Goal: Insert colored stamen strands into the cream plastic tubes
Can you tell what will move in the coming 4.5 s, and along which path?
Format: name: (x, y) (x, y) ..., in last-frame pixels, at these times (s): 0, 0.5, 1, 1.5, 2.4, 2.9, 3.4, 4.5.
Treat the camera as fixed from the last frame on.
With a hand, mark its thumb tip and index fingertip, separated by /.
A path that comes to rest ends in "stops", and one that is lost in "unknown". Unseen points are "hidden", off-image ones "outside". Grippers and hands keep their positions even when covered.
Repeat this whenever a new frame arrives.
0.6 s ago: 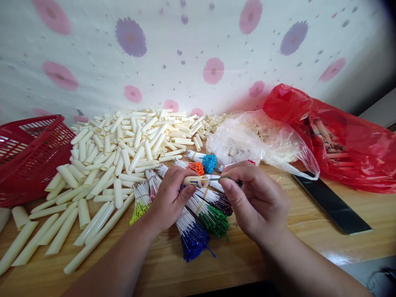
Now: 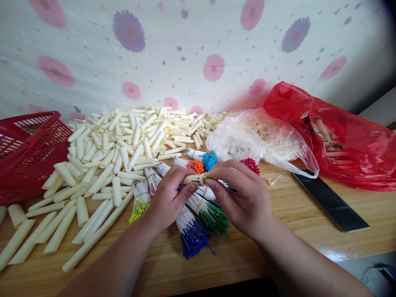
cream slotted plastic tube: (195, 179) (195, 180) (193, 176) (192, 175) (191, 179) (189, 181) (194, 174) (189, 192)
green-tipped strand: (217, 181) (219, 187) (205, 178) hidden hidden hidden hidden hidden
dark blue tweezers: hidden hidden hidden hidden hidden (251, 212) (251, 212) (286, 262)
left hand: (198, 184)/(198, 178) (197, 185)/(197, 178) (194, 180)/(193, 172) (192, 178)/(188, 167) (193, 188)/(197, 177) (187, 193)/(199, 184) (189, 182)/(201, 182) (189, 201)/(197, 188)
right hand: (210, 183)/(206, 182) (212, 185)/(205, 183) (208, 178)/(207, 183) (205, 175)/(203, 179) (203, 187)/(196, 185) (260, 179)/(255, 173) (274, 207)/(258, 195) (222, 228)/(223, 231)

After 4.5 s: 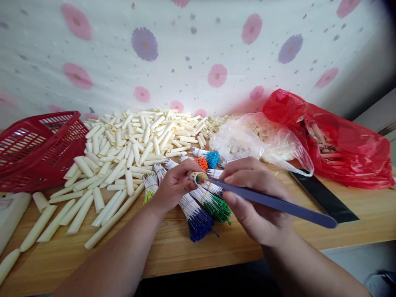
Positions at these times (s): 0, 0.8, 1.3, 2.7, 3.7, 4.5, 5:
cream slotted plastic tube: (198, 177) (200, 175) (202, 177) (197, 168) (191, 180) (208, 184) (211, 186)
dark blue tweezers: (272, 202) (251, 191) (258, 192) (287, 196) (270, 201) stops
left hand: (199, 184)/(204, 175) (202, 182)/(205, 172) (201, 180)/(206, 184) (192, 173)/(202, 177) (212, 189)/(204, 191) (216, 189)/(216, 188) (213, 189)/(216, 189)
right hand: (228, 195)/(230, 191) (222, 185)/(213, 184) (226, 187)/(218, 182) (255, 185)/(250, 185) (217, 212)/(216, 205) (225, 192)/(227, 194) (218, 188)/(221, 192)

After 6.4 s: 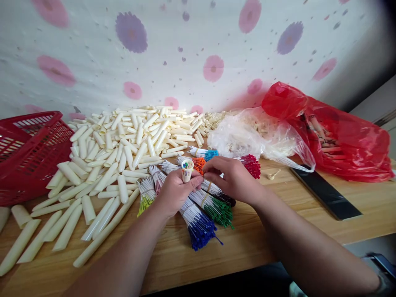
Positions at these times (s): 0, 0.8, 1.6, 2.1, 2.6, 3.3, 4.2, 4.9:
cream slotted plastic tube: (187, 170) (180, 167) (192, 181) (194, 182) (195, 186) (199, 182) (201, 175) (199, 174)
brown-tipped strand: (203, 177) (203, 173) (204, 174) (248, 194) (248, 202) (213, 186) (214, 174) hidden
left hand: (204, 178)/(202, 184) (202, 174)/(202, 180) (203, 176)/(203, 176) (202, 177)/(202, 176) (207, 180)/(206, 182) (205, 181)/(204, 177) (203, 179)/(196, 164) (201, 183)/(202, 180)
right hand: (206, 174)/(203, 175) (206, 171)/(205, 169) (208, 170)/(209, 174) (266, 208)/(267, 207) (265, 218)/(265, 213) (217, 189)/(211, 186) (215, 173)/(213, 178) (257, 159)/(251, 156)

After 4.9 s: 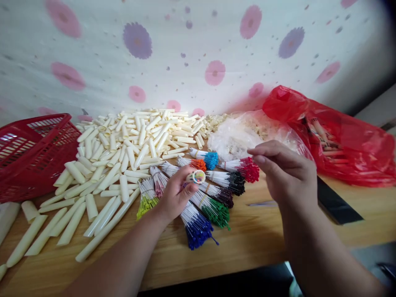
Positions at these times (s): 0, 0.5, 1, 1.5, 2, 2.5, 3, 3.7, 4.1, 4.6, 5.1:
cream slotted plastic tube: (197, 177) (213, 194) (222, 199) (203, 177) (188, 170) (186, 172) (186, 170) (193, 186) (195, 188) (201, 179) (202, 178)
black-tipped strand: hidden hidden hidden (234, 181) (210, 177) (208, 176) (209, 177) (266, 198) (226, 198) (214, 179) (218, 180)
left hand: (198, 185)/(200, 182) (207, 189)/(218, 188) (211, 196)/(223, 189) (209, 182)/(214, 182) (208, 179)/(208, 185) (208, 180)/(210, 186) (208, 178)/(211, 187) (204, 179)/(203, 184) (206, 182)/(205, 187) (203, 185)/(203, 165) (201, 183)/(198, 168)
right hand: (253, 163)/(247, 159) (237, 186)/(236, 185) (233, 183)/(232, 184) (255, 177)/(253, 182) (215, 175)/(211, 170) (213, 174)/(210, 170) (213, 176)/(212, 172) (299, 211)/(294, 206) (236, 212)/(229, 216) (220, 185)/(212, 182) (218, 178)/(216, 181)

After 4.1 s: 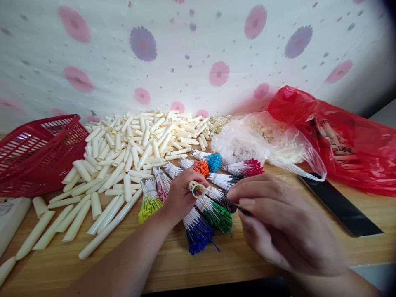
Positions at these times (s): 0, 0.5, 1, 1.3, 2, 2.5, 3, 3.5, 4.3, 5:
cream slotted plastic tube: (196, 189) (202, 180) (204, 179) (203, 176) (203, 172) (204, 172) (204, 173) (204, 173) (204, 171) (183, 172)
black-tipped strand: (226, 201) (215, 181) (220, 182) (217, 177) hidden hidden hidden hidden hidden hidden
red-tipped strand: hidden hidden hidden hidden hidden hidden hidden hidden (244, 160) (204, 176)
left hand: (208, 183)/(207, 188) (204, 186)/(205, 167) (202, 184)/(200, 169) (201, 180)/(198, 168) (198, 176)/(199, 172) (199, 176)/(199, 172) (200, 176)/(200, 174) (200, 177)/(200, 175) (199, 174)/(199, 172) (201, 181)/(199, 189)
right hand: (237, 216)/(229, 221) (222, 187)/(213, 184) (219, 180)/(217, 183) (218, 177)/(215, 179) (257, 171)/(253, 172) (243, 170)/(245, 173) (245, 164)/(243, 166) (238, 168)/(238, 171) (247, 161)/(244, 164) (211, 174)/(207, 161)

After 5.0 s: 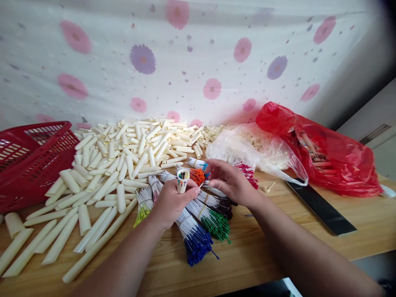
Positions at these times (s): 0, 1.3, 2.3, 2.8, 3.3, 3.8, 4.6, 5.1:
cream slotted plastic tube: (183, 180) (190, 192) (192, 192) (192, 187) (196, 185) (200, 181) (199, 179) (197, 176)
red-tipped strand: (203, 183) (246, 198) (223, 199) (218, 189) (210, 182) (212, 179) hidden hidden
left hand: (200, 188)/(197, 196) (201, 185)/(201, 189) (198, 186)/(198, 183) (195, 183)/(195, 179) (200, 187)/(196, 180) (201, 186)/(198, 178) (197, 182)/(193, 174) (194, 181)/(191, 174)
right hand: (209, 181)/(205, 169) (259, 212)/(270, 214) (234, 206)/(230, 210) (226, 195)/(223, 196) (215, 186)/(212, 184) (214, 179)/(213, 181) (209, 176)/(211, 179) (212, 181)/(207, 179)

